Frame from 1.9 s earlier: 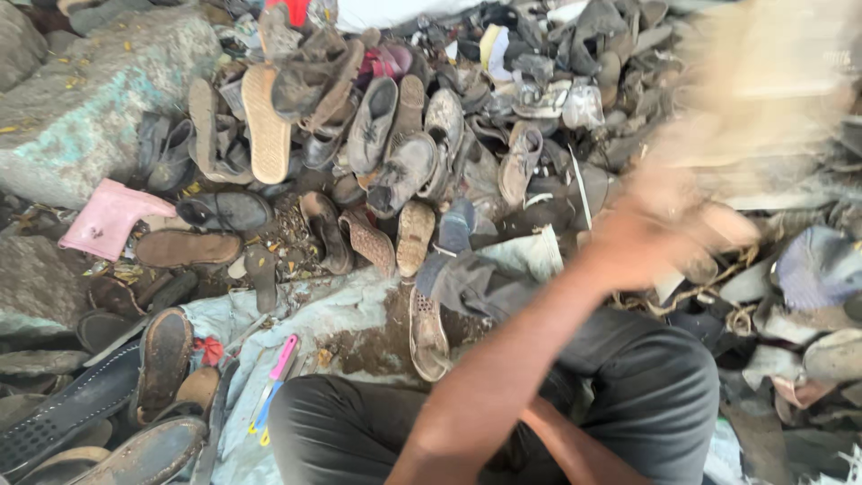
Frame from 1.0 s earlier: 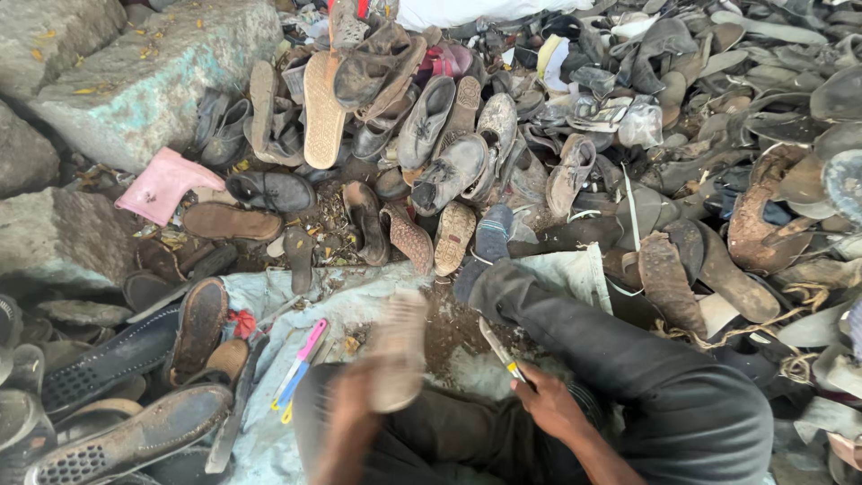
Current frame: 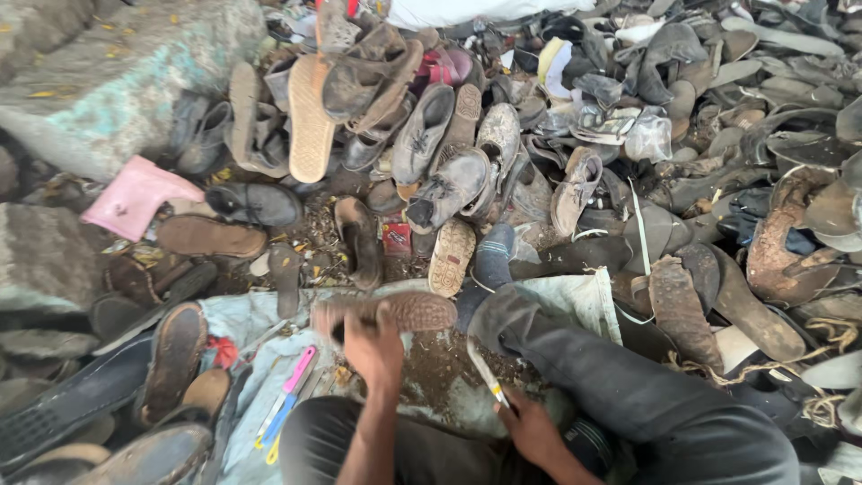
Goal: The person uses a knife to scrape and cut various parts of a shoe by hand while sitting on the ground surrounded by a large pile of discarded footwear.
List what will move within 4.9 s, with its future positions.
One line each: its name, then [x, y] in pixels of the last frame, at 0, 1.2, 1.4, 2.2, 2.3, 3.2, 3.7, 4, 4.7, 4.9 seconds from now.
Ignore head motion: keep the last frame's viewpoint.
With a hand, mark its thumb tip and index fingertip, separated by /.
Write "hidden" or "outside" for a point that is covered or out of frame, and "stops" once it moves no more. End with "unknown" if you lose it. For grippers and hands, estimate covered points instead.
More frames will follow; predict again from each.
yellow-handled knife: [490, 380] [474, 379] [446, 364] [439, 366] [457, 402] [440, 389] [420, 391] [421, 421] [499, 411] [518, 400]
brown woven shoe: [388, 315] [436, 346] [435, 346] [426, 350] [422, 345] [426, 345] [423, 346] [419, 350] [457, 348] [458, 344]
left hand: [384, 309]/[374, 316] [433, 372]/[429, 370] [428, 372]/[431, 373] [424, 373]/[424, 376] [416, 359]/[417, 364] [421, 361]/[417, 356] [410, 358]/[408, 357] [394, 351]/[401, 347] [477, 398]/[478, 390] [484, 387]/[488, 380]
right hand: [498, 408]/[500, 394] [494, 412]/[491, 380] [461, 392]/[457, 363] [458, 406]/[455, 375] [475, 447]/[467, 409] [443, 408]/[441, 397] [415, 413]/[415, 416] [421, 452]/[421, 448] [505, 438]/[511, 433] [521, 430]/[529, 422]

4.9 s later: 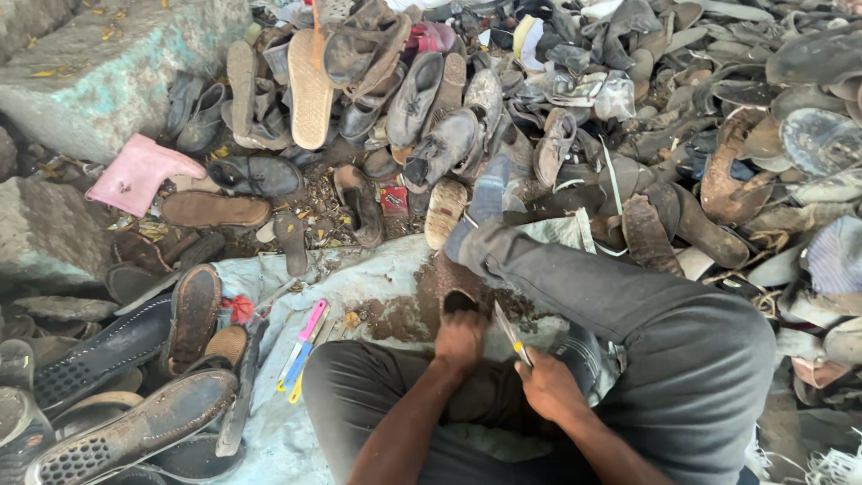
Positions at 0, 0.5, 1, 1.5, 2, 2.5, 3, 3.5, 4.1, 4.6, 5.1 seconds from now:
yellow-handled knife: [513, 338] [505, 337] [496, 332] [494, 357] [495, 372] [495, 330] [488, 349] [486, 361] [487, 357] [487, 355] [486, 327]
left hand: [482, 331]/[485, 325] [483, 305]/[468, 307] [481, 309]/[471, 309] [484, 307]/[481, 308] [484, 299]/[483, 298] [477, 295]/[474, 293] [468, 293]/[468, 287] [467, 284]/[466, 282] [473, 284]/[472, 283] [472, 307]/[468, 308] [455, 288]/[453, 293]
right hand: [517, 363]/[524, 357] [508, 355]/[512, 341] [499, 350]/[499, 344] [502, 383]/[504, 365] [499, 402]/[504, 383] [493, 347]/[498, 341] [486, 369]/[492, 352] [481, 370]/[484, 361] [464, 341]/[458, 347] [483, 364]/[485, 362] [482, 338]/[486, 334]

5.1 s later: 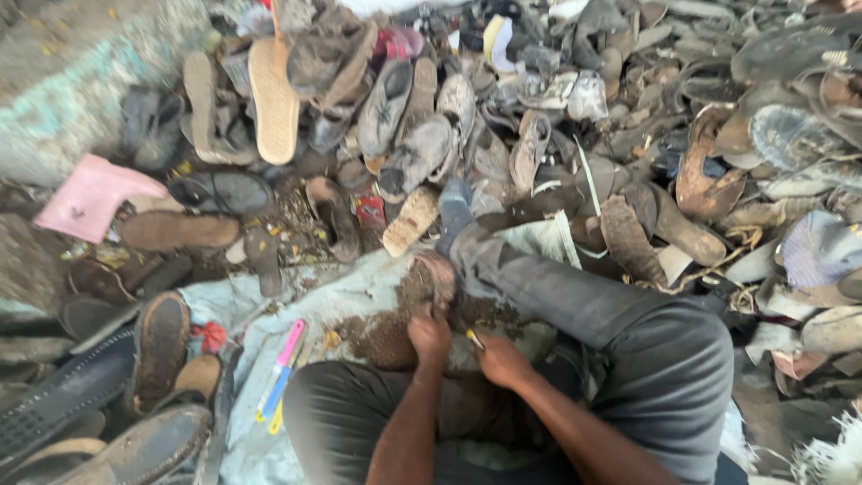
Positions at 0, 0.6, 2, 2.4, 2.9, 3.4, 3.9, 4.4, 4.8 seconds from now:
yellow-handled knife: [471, 335] [461, 350] [476, 374] [480, 331] [468, 339] [465, 356] [463, 370] [450, 392] [461, 386]
brown woven shoe: [426, 296] [415, 304] [419, 313] [427, 297] [418, 296] [423, 298] [422, 303] [415, 315] [433, 301]
left hand: [438, 297]/[436, 302] [426, 297]/[431, 305] [430, 333]/[425, 317] [440, 307]/[428, 305] [435, 305]/[431, 309] [432, 304]/[429, 309] [418, 302]/[420, 311] [399, 294]/[407, 295] [446, 330]/[432, 336]
right hand: [468, 347]/[472, 342] [466, 366]/[465, 356] [475, 384]/[477, 367] [484, 359]/[490, 343] [475, 364]/[478, 343] [471, 373]/[470, 356] [464, 387]/[464, 375] [466, 422]/[464, 405] [471, 408]/[469, 397]

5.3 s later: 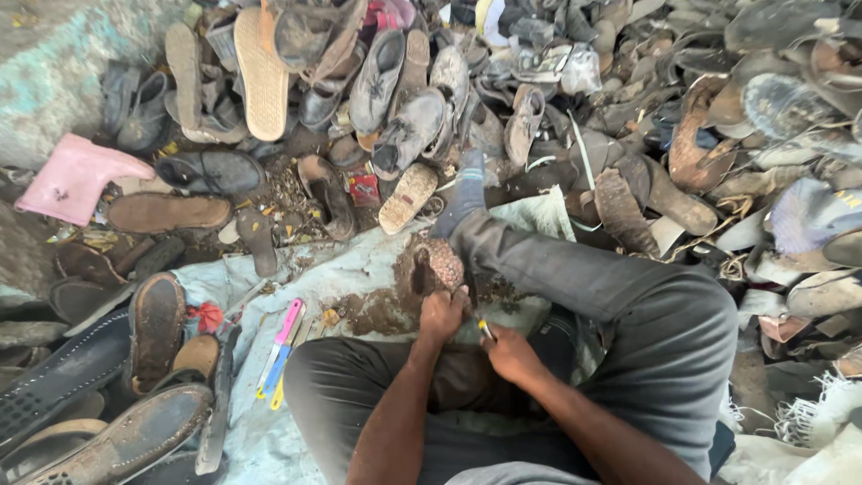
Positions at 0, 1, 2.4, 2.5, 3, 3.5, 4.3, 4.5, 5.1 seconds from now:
yellow-handled knife: [482, 325] [475, 338] [446, 270] [445, 271] [445, 286] [444, 293] [494, 314] [454, 309] [472, 321]
brown woven shoe: [440, 272] [445, 280] [434, 301] [433, 301] [431, 311] [438, 327] [439, 332] [434, 328] [438, 334]
left hand: [467, 283]/[457, 302] [463, 292]/[467, 307] [439, 280]/[429, 280] [439, 278]/[428, 282] [426, 289]/[413, 283] [449, 326]/[422, 321] [451, 343]/[447, 343] [445, 344]/[443, 348] [448, 355]/[449, 350]
right hand: [478, 334]/[485, 332] [470, 353]/[474, 339] [462, 292]/[460, 272] [463, 294]/[459, 271] [460, 307]/[456, 287] [477, 324]/[459, 289] [518, 336]/[502, 314] [478, 323]/[461, 306] [496, 338]/[480, 320]

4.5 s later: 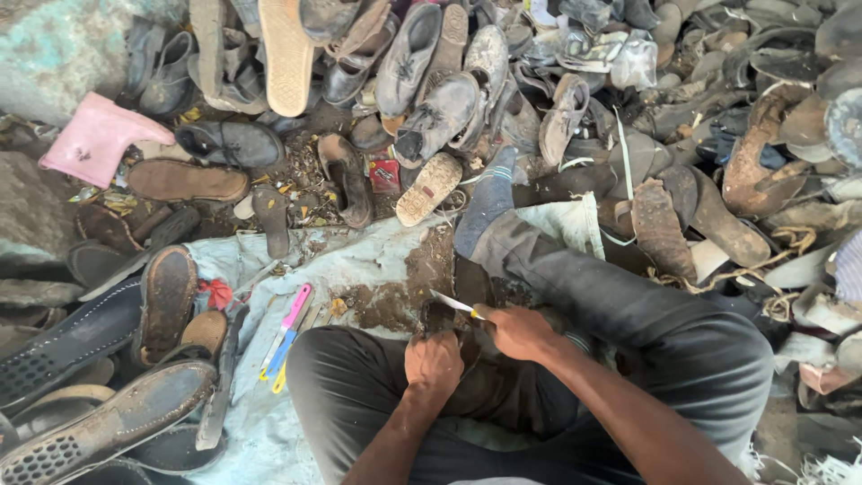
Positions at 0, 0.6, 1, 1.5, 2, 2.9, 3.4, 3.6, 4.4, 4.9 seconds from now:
yellow-handled knife: [466, 309] [484, 324] [476, 326] [511, 323] [507, 317] [501, 307] [509, 314] [502, 319] [502, 312] [489, 315]
brown woven shoe: [443, 325] [446, 332] [440, 336] [390, 293] [549, 277] hidden hidden hidden hidden hidden
dark brown shoe sole: [471, 282] [471, 282] [471, 282] [471, 282] [471, 282] [184, 314] hidden hidden hidden hidden
small cream shoe: [428, 189] [428, 189] [428, 189] [428, 189] [428, 189] [428, 189] [428, 189] [409, 211] [426, 263] [435, 263]
left hand: [452, 343]/[451, 346] [455, 355]/[457, 349] [454, 361]/[456, 363] [392, 291]/[380, 296] [571, 278]/[553, 247] [248, 368]/[253, 351] [432, 216]/[406, 181] [396, 219]/[389, 217] [428, 297]/[421, 276] [434, 284]/[428, 276]
right hand: [489, 326]/[474, 305] [506, 345]/[492, 324] [506, 344]/[484, 318] [521, 348]/[524, 323] [525, 326]/[528, 301] [512, 335]/[517, 313] [515, 342]/[510, 323] [512, 339]/[514, 321] [513, 342]/[517, 315] [504, 346]/[504, 315]

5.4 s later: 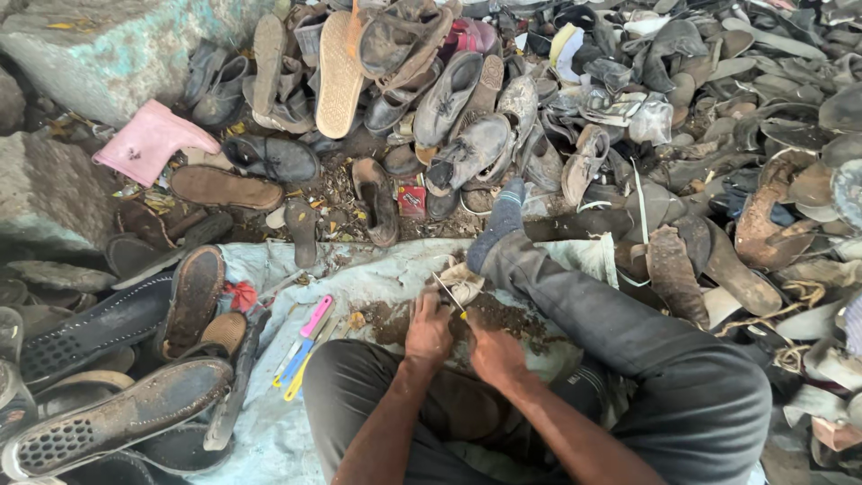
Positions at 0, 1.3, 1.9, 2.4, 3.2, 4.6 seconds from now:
yellow-handled knife: [457, 304] [461, 339] [462, 329] [455, 337] [470, 366] [488, 369]
small cream shoe: [455, 287] [449, 290] [453, 290] [452, 294] [463, 301] [485, 309]
left hand: [447, 318]/[448, 311] [432, 310]/[432, 305] [444, 317]/[443, 310] [447, 315]/[438, 315] [470, 320]/[475, 318] [478, 297]/[489, 298]
right hand: [471, 336]/[470, 310] [486, 378]/[479, 346] [469, 343]/[467, 331] [461, 347]/[458, 350] [470, 380]/[472, 384] [481, 382]/[483, 376]

